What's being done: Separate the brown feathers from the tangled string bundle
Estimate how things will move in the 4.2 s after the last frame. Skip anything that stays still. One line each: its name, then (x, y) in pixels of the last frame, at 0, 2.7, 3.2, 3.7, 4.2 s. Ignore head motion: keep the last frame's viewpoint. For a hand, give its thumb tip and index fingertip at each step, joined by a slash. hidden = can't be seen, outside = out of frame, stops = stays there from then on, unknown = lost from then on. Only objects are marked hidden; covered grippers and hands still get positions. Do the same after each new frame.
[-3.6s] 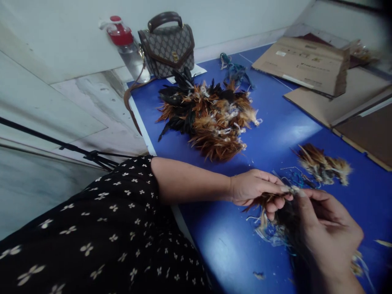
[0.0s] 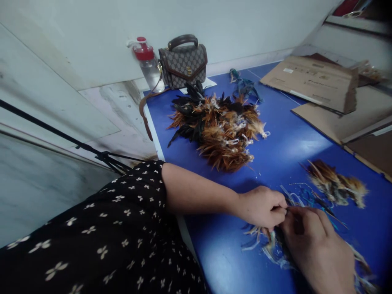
brown feather bunch tied with string: (282, 219) (286, 212) (286, 217) (281, 218) (279, 220)
left hand: (282, 222)/(284, 219) (290, 210)/(287, 203) (293, 214)/(286, 212) (301, 217)/(288, 206) (298, 225)/(285, 210)
right hand: (287, 213)/(293, 213) (302, 215)/(307, 212) (293, 211)/(299, 210) (294, 211)/(300, 211) (290, 209)/(293, 207)

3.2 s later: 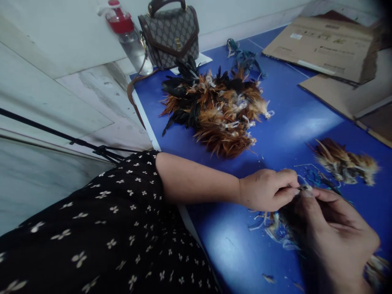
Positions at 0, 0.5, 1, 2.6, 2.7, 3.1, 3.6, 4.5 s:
brown feather bunch tied with string: (292, 199) (286, 201) (284, 203) (285, 200) (285, 201) (283, 206) (284, 202) (285, 201)
left hand: (299, 197)/(293, 195) (309, 200)/(294, 189) (305, 207)/(291, 192) (309, 200)/(294, 188) (305, 202)/(292, 190) (294, 202)/(287, 196) (293, 197)/(287, 192) (296, 194)/(287, 188)

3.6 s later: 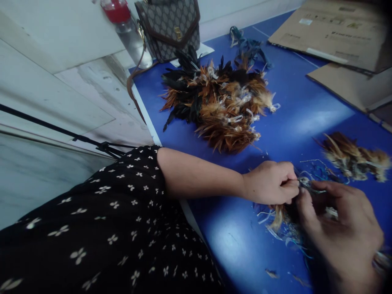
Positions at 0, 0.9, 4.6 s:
brown feather bunch tied with string: (289, 198) (291, 197) (309, 197)
left hand: (299, 193)/(293, 188) (303, 191)/(293, 184) (311, 188)/(341, 195)
right hand: (302, 193)/(312, 187) (309, 196)/(316, 188) (361, 217)/(357, 208)

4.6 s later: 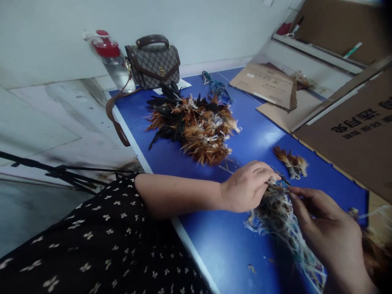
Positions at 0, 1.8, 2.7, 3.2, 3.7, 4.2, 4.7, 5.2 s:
brown feather bunch tied with string: (265, 189) (256, 222) (259, 220) (256, 217) stops
left hand: (264, 183)/(280, 184) (270, 220)/(271, 218) (269, 217)/(265, 213) (273, 216)/(264, 213) (281, 224)/(267, 213) (275, 222)/(262, 211) (276, 222)/(264, 212) (270, 217)/(266, 212)

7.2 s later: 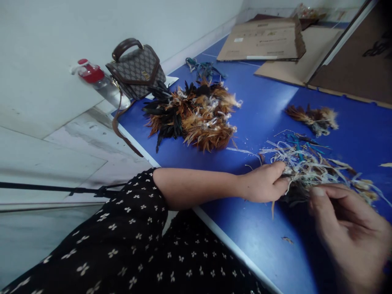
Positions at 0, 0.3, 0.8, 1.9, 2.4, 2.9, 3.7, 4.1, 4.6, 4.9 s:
brown feather bunch tied with string: (282, 185) (283, 187) (281, 182) (278, 175) (290, 193) (280, 188) (282, 199) (280, 200) (284, 194) (285, 195)
left hand: (293, 184)/(281, 180) (292, 188)/(282, 184) (290, 182)/(285, 178) (289, 170)/(281, 166) (297, 200)/(288, 188) (303, 184)/(288, 183) (316, 208)/(296, 203) (307, 211)/(291, 201) (298, 208)/(296, 197) (301, 212)/(291, 199)
right hand: (307, 195)/(311, 194) (295, 190)/(295, 186) (299, 193)/(300, 193) (306, 193)/(305, 191) unknown

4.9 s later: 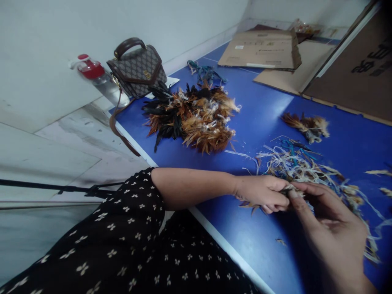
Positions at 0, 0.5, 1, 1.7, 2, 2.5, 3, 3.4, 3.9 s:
brown feather bunch tied with string: (279, 198) (280, 200) (280, 200) (275, 200) (277, 199) (275, 197) (273, 192) stops
left hand: (294, 214)/(285, 202) (311, 204)/(286, 205) (312, 210)/(287, 206) (307, 209)/(282, 199) (311, 206)/(281, 196) (308, 197)/(285, 194) (296, 188)/(286, 192) (307, 187)/(283, 187) (300, 181)/(285, 185)
right hand: (289, 193)/(291, 186) (293, 197)/(294, 187) (296, 204)/(303, 186) (291, 203)/(288, 197) (298, 201)/(297, 197) (293, 204)/(289, 197) (314, 199)/(320, 197) (292, 200)/(288, 191) (292, 199)/(289, 185)

